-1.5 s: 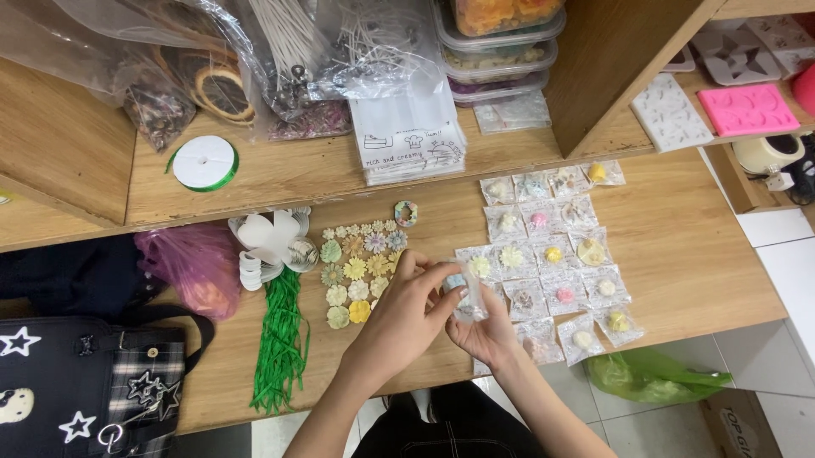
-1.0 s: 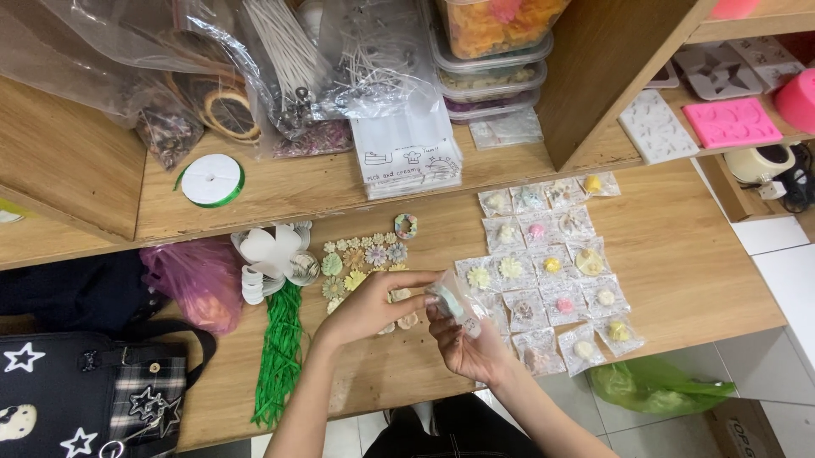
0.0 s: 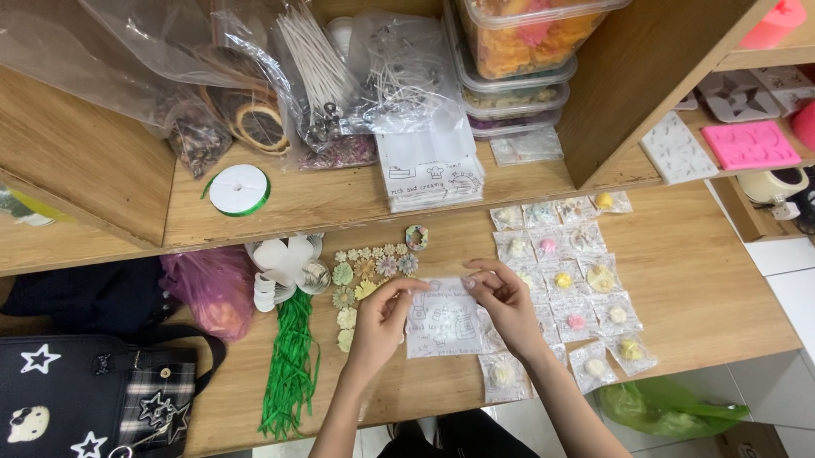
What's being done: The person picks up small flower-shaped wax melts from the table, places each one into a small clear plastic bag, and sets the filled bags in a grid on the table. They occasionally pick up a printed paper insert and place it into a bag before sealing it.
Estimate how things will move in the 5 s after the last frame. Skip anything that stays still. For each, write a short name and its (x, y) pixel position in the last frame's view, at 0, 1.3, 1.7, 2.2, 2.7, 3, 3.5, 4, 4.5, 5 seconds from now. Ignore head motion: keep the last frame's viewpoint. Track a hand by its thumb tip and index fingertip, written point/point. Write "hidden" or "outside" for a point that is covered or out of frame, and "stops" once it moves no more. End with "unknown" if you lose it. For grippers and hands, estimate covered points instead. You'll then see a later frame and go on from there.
blue flower wax melt: (441, 331) (467, 325) (479, 345) (477, 341) (460, 268) (465, 275) (473, 261) (478, 252) stops
small printed plastic bag: (443, 317) (461, 334) (472, 352) (473, 348) (459, 271) (464, 277) (473, 262) (475, 252) stops
small printed plastic bag: hidden hidden hidden hidden hidden hidden hidden hidden (438, 170) (388, 192)
left hand: (409, 296)/(417, 278) (440, 340)/(446, 326) (457, 357)/(460, 344) (471, 353)/(468, 342) (459, 273)/(453, 266) (462, 272)/(455, 270) (473, 263)/(461, 251) (439, 221)/(431, 189) (424, 211)/(430, 188) (371, 246)/(355, 242)
right hand: (471, 286)/(466, 268) (493, 327)/(492, 311) (493, 328)/(486, 341) (491, 328)/(485, 330) (567, 373)/(561, 361) (572, 418)/(567, 408) (556, 397)/(553, 386) (475, 314)/(468, 299) (445, 323)/(438, 310) (483, 294)/(484, 267)

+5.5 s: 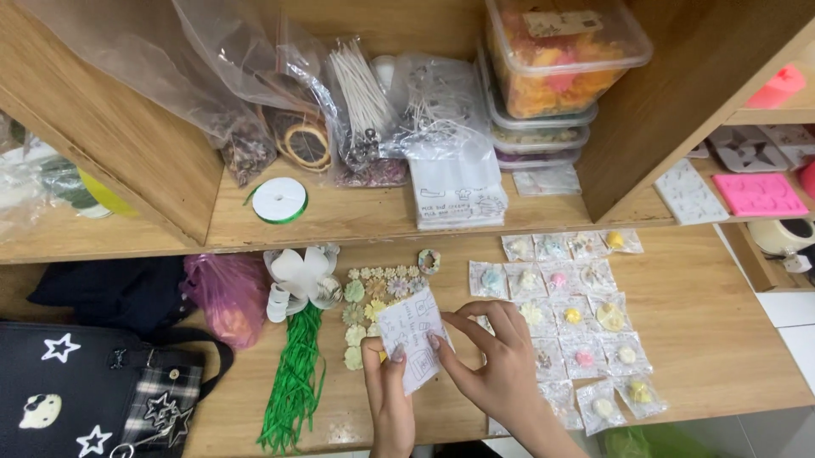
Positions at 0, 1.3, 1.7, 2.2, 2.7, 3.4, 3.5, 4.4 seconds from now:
small printed plastic bag: (415, 337) (422, 367) (429, 352) (435, 374) (441, 386) (447, 389) (450, 388) (518, 412)
left hand: (395, 354)/(397, 342) (394, 380)/(398, 370) (415, 372)/(399, 362) (448, 394)/(419, 359) (442, 394)/(403, 353) (449, 403)/(419, 362) (445, 406)/(422, 363) (440, 288)/(433, 302)
right hand: (443, 341)/(448, 312) (466, 353)/(470, 336) (464, 366)/(463, 333) (452, 404)/(446, 387) (459, 390)/(453, 377) (470, 387)/(477, 389) (476, 385)/(484, 388) (534, 423)/(544, 432)

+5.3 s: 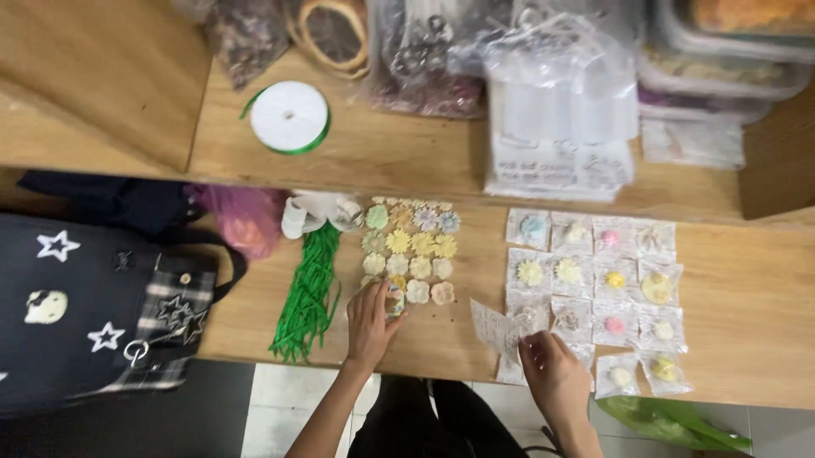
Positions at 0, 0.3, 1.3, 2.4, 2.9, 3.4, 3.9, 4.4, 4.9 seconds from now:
small printed plastic bag: (498, 329) (460, 322) (479, 329) (480, 328) (465, 342) (476, 353) (505, 358) (530, 374) (524, 354)
multicolored wreath wax melt: (393, 300) (358, 322) stops
pale peach flower wax melt: (442, 293) (442, 293) (442, 293) (442, 293) (442, 293) (442, 293) (442, 293) (442, 283) (469, 329)
left hand: (405, 315)/(387, 281) (377, 330)/(353, 301) (495, 338)/(483, 320) (464, 316)/(476, 285) (453, 327)/(454, 284) (462, 339)/(449, 282) (431, 301)/(414, 266) (442, 298)/(433, 269) (467, 343)/(460, 304)
right hand: (521, 344)/(529, 347) (485, 330)/(493, 332) (497, 334)/(507, 335) (490, 349)/(503, 318) (472, 397)/(485, 311) (468, 396)/(473, 320) (483, 393)/(499, 313) (506, 402)/(530, 325) (502, 382)/(525, 309)

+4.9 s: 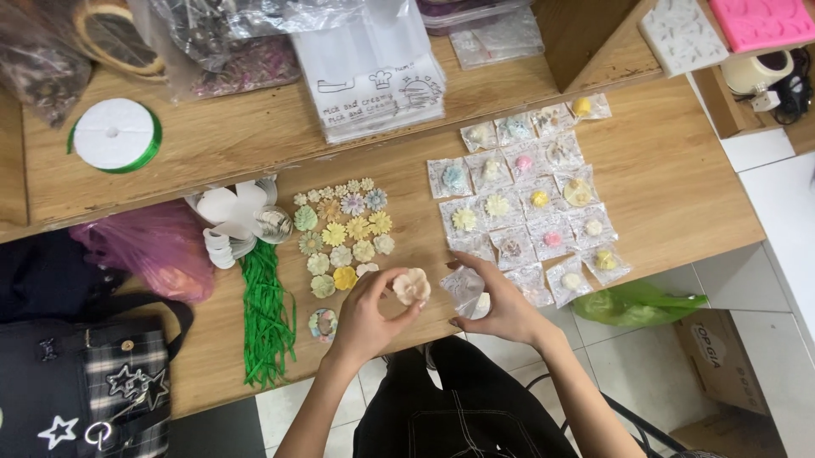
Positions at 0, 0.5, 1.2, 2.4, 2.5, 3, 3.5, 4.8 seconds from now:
small printed plastic bag: (466, 291) (455, 293) (453, 306) (424, 288) (422, 280) (437, 284) (435, 274) (421, 300)
pale peach flower wax melt: (411, 288) (422, 289) (442, 298) (413, 284) (409, 278) (432, 249) (431, 256) (420, 301)
left hand: (417, 302)/(400, 270) (430, 307)/(415, 274) (447, 319)/(431, 283) (425, 291)/(413, 253) (425, 282)/(407, 247) (404, 272)/(382, 222) (395, 274)/(393, 254) (368, 279)/(348, 232)
right hand: (456, 324)/(454, 251) (452, 323)/(437, 248) (455, 335)/(435, 247) (415, 321)/(426, 240) (403, 313)/(427, 241) (445, 271)/(434, 240) (456, 260)/(462, 240) (464, 254)/(466, 228)

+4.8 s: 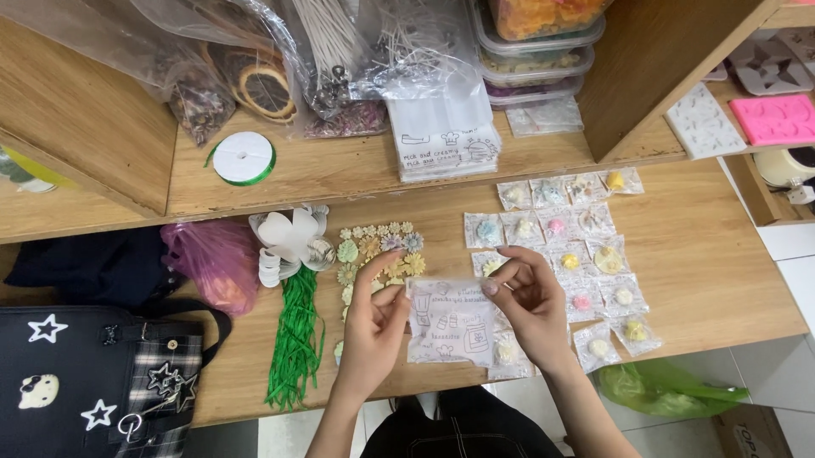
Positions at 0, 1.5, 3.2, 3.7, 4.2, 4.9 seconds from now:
small printed plastic bag: (451, 322) (433, 304) hidden hidden (490, 194) (490, 194)
pale peach flower wax melt: (450, 323) (446, 306) hidden hidden (491, 193) (491, 193)
left hand: (408, 296)/(396, 254) (423, 307)/(429, 291) (470, 222)/(460, 203) (475, 212)/(461, 204) (461, 219)/(443, 203) (409, 306)/(408, 284)
right hand: (491, 287)/(495, 264) (447, 347)/(452, 331) unknown

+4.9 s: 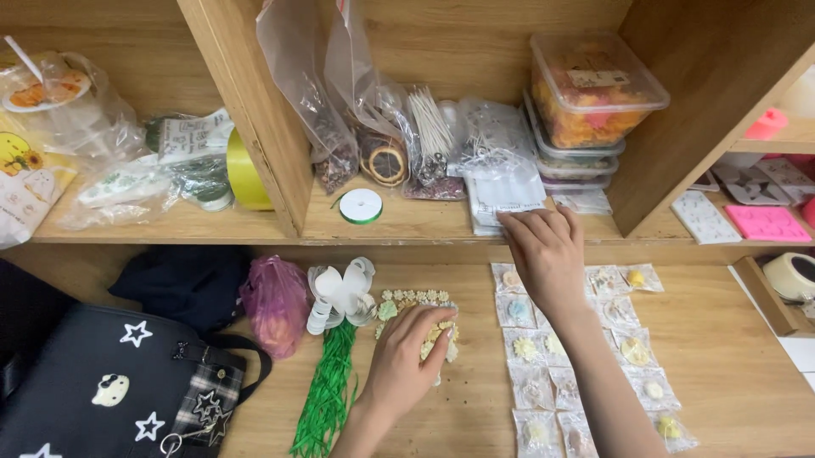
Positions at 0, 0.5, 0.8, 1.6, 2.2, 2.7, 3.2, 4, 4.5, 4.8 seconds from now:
small printed plastic bag: (507, 204) (491, 208) (489, 211) (514, 261) (496, 321) (490, 338) (518, 365) (484, 338) (469, 386) (468, 391)
left hand: (447, 330)/(448, 312) (494, 267)/(489, 230) (484, 259)/(473, 226) (463, 283)/(425, 235) (491, 325)/(474, 287) (491, 342)/(492, 325) (516, 374)/(514, 366) (503, 350)/(468, 319) (467, 386)/(434, 347) (470, 405)/(441, 356)
right hand: (507, 232)/(503, 212) (498, 236)/(497, 226) (499, 230)/(495, 219) (551, 259)/(567, 238) (513, 296)/(525, 255) (518, 340)/(513, 308) (543, 365)/(538, 344) (519, 348)/(520, 345) (486, 416)/(488, 403) (482, 409)/(486, 381)

